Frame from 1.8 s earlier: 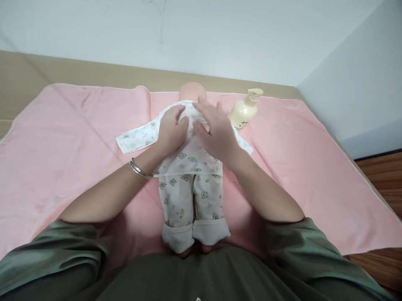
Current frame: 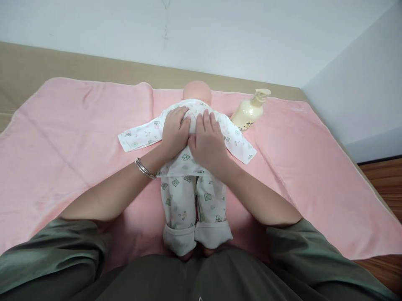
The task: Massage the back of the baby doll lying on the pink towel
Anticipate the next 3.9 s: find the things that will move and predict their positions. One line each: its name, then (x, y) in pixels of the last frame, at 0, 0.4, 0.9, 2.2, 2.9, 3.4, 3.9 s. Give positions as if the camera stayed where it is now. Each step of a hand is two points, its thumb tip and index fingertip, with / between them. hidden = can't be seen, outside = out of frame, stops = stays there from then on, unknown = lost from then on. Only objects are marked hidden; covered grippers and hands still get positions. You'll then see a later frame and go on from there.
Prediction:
right hand: (193, 132)/(198, 113) (197, 121)/(204, 104) (194, 126)/(193, 108) (198, 127)/(197, 113) (191, 139)/(194, 120) (201, 120)/(203, 105) (198, 130)/(196, 110)

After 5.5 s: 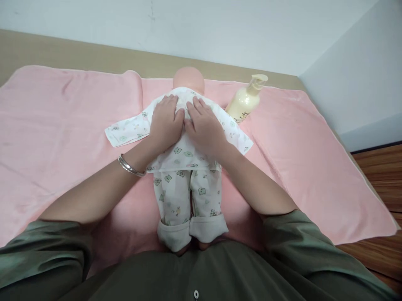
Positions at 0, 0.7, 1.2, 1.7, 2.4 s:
right hand: (187, 118)/(187, 102) (192, 117)/(187, 109) (195, 114)/(192, 115) (187, 117)/(185, 99) (194, 106)/(186, 88)

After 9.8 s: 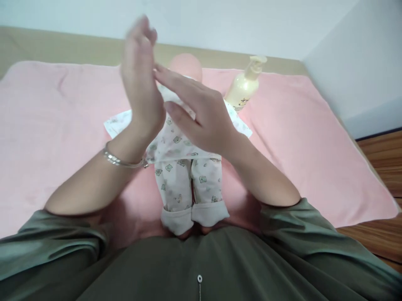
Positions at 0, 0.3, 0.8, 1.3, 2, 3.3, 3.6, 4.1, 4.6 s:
right hand: (175, 100)/(146, 80) (177, 102)/(169, 90) (181, 111)/(179, 93) (184, 103)/(188, 90) (183, 103)/(189, 88) (189, 96)/(195, 82) (186, 107)/(192, 94) (187, 100)/(194, 94) (190, 91)/(190, 102)

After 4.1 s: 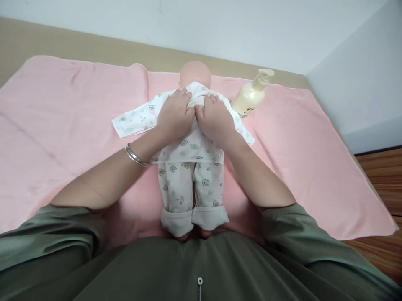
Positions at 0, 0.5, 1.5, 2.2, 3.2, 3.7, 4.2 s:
left hand: (191, 107)/(195, 96) (192, 106)/(194, 110) (192, 105)/(195, 110) (186, 100)/(192, 99) (192, 107)/(187, 116) (190, 100)/(192, 103) (194, 108)/(196, 105)
right hand: (196, 104)/(203, 99) (200, 96)/(198, 106) (194, 95)/(197, 104) (196, 97)/(195, 102) (201, 98)/(200, 110) (195, 105)/(200, 119) (203, 97)/(201, 108)

